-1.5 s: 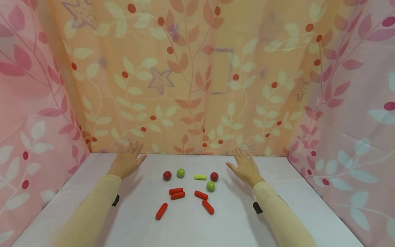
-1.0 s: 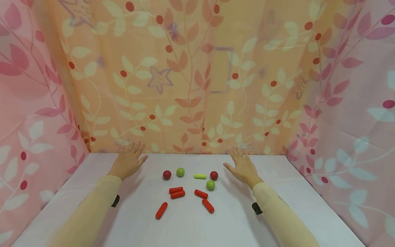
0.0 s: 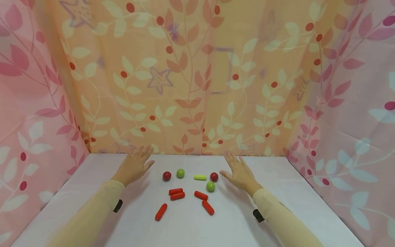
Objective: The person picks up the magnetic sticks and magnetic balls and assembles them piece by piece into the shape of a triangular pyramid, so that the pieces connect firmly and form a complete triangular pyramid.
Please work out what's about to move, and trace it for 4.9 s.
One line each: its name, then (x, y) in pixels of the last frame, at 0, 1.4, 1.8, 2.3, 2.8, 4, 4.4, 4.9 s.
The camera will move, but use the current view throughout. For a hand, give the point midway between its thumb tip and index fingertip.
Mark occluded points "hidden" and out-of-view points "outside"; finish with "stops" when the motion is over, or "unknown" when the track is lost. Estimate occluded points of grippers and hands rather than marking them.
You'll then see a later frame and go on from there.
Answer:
left hand: (151, 156) (159, 162) (160, 163) (161, 163) (162, 165) (163, 169) (163, 171) (165, 173)
right hand: (222, 164) (211, 171) (206, 172) (202, 173) (197, 174) (190, 176) (186, 178) (183, 179)

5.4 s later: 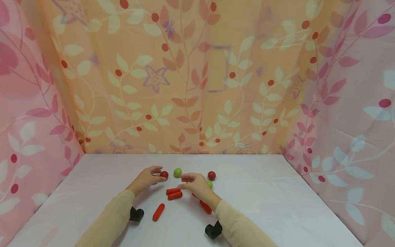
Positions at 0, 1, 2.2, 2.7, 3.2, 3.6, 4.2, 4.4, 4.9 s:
red magnetic stick: (173, 191) (173, 191) (173, 191) (173, 190) (171, 190) (175, 186) (185, 183) (187, 183) (192, 184)
right hand: (178, 182) (175, 186) (174, 188) (173, 189) (171, 191) (175, 187) (186, 183) (189, 184) (194, 184)

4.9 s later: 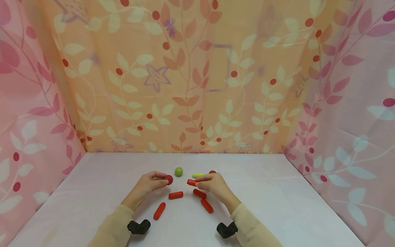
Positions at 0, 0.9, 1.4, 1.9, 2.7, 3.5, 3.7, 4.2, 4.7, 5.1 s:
red magnetic ball: (169, 180) (177, 184) (179, 187) (180, 189) (180, 189) (181, 188) (181, 187) (181, 187) (185, 190) (187, 191)
red magnetic stick: (193, 183) (193, 186) (193, 189) (192, 190) (191, 191) (191, 189) (191, 189) (190, 189) (195, 196) (197, 199)
left hand: (166, 180) (175, 185) (177, 187) (178, 189) (178, 189) (179, 187) (179, 187) (179, 187) (182, 189) (184, 191)
right hand: (194, 183) (195, 186) (194, 189) (194, 191) (193, 191) (193, 189) (193, 189) (193, 189) (191, 189) (189, 191)

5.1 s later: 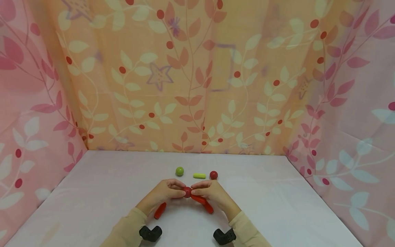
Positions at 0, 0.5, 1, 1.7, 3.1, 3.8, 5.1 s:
red magnetic stick: (160, 211) (160, 211) (160, 211) (160, 211) (160, 210) (162, 208) (181, 192)
left hand: (185, 191) (187, 191) (187, 191) (175, 189) (159, 209) (162, 209) (181, 194)

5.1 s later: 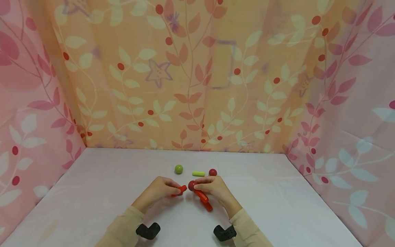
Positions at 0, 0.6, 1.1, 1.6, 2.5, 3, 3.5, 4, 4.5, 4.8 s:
left hand: (179, 192) (181, 192) (181, 191) (181, 190) (179, 189) (179, 189) (179, 187) (177, 178) (173, 172) (172, 170)

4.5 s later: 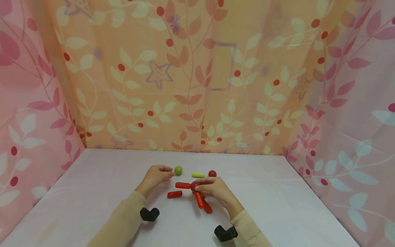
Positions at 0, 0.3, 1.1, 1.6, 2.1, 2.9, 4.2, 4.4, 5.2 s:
green magnetic ball: (178, 170) (178, 170) (178, 170) (179, 170) (179, 171) (175, 174) (175, 181) stops
left hand: (172, 173) (172, 171) (175, 168) (177, 169) (179, 171) (174, 174) (174, 181) stops

